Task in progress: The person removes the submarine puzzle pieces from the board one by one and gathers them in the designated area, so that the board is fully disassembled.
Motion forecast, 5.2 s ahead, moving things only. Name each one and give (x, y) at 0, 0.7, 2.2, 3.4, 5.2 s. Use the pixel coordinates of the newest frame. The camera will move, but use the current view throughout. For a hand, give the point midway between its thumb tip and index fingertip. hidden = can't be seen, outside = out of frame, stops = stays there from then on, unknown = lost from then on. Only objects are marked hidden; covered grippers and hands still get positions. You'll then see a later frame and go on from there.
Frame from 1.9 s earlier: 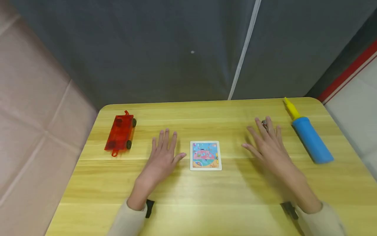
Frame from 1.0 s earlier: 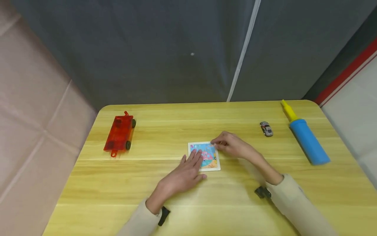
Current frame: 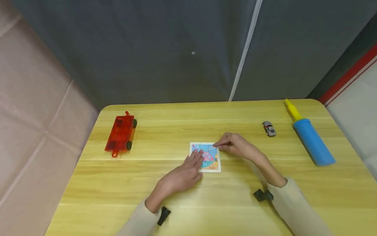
blue corner puzzle piece: (212, 149) (212, 149) (213, 147) (213, 146) (271, 148)
right hand: (217, 147) (213, 147) (217, 147) (215, 145) (270, 144)

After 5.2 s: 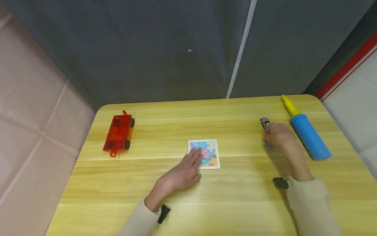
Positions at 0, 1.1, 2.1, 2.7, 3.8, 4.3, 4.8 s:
blue edge puzzle piece: (203, 145) (203, 145) (203, 144) (210, 141) (251, 142) (252, 142) hidden
right hand: (268, 140) (210, 145) (208, 145) (216, 140) (259, 142) (261, 144) (229, 137)

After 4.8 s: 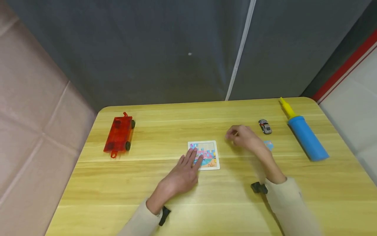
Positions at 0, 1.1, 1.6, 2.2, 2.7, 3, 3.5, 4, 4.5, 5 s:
blue and purple corner puzzle piece: (194, 146) (194, 146) (194, 146) (193, 145) (191, 145) (195, 145) (226, 143) (236, 143) stops
right hand: (228, 138) (199, 146) (200, 146) (197, 144) (194, 144) (197, 142) (228, 139) (239, 141) (240, 140) (220, 145)

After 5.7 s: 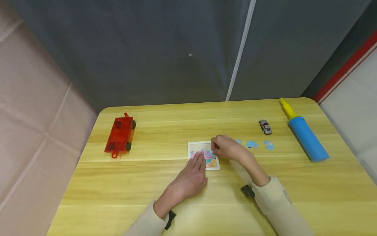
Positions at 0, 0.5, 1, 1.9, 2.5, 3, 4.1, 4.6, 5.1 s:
pink and blue puzzle piece with dark mark: (211, 155) (211, 155) (211, 155) (211, 155) (250, 156) (272, 156) stops
right hand: (214, 153) (214, 152) (214, 152) (214, 152) (257, 154) (281, 155) unknown

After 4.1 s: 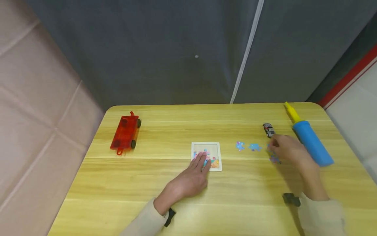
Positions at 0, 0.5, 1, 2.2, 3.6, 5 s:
left hand: (209, 171) (209, 171) (205, 171) (204, 170) (203, 170) (201, 172)

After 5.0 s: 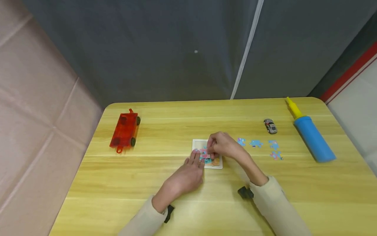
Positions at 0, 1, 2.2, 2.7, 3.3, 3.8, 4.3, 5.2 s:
pink puzzle piece: (205, 155) (260, 153) (260, 158) (260, 158) (260, 158) (260, 158) (260, 158) hidden
pink and blue edge puzzle piece: hidden (200, 153) (200, 153) (200, 153) (200, 153) (200, 153) (198, 153) (212, 147)
right hand: (209, 151) (266, 151) (252, 151) (214, 161) (215, 160) (205, 151) (199, 152) (214, 144)

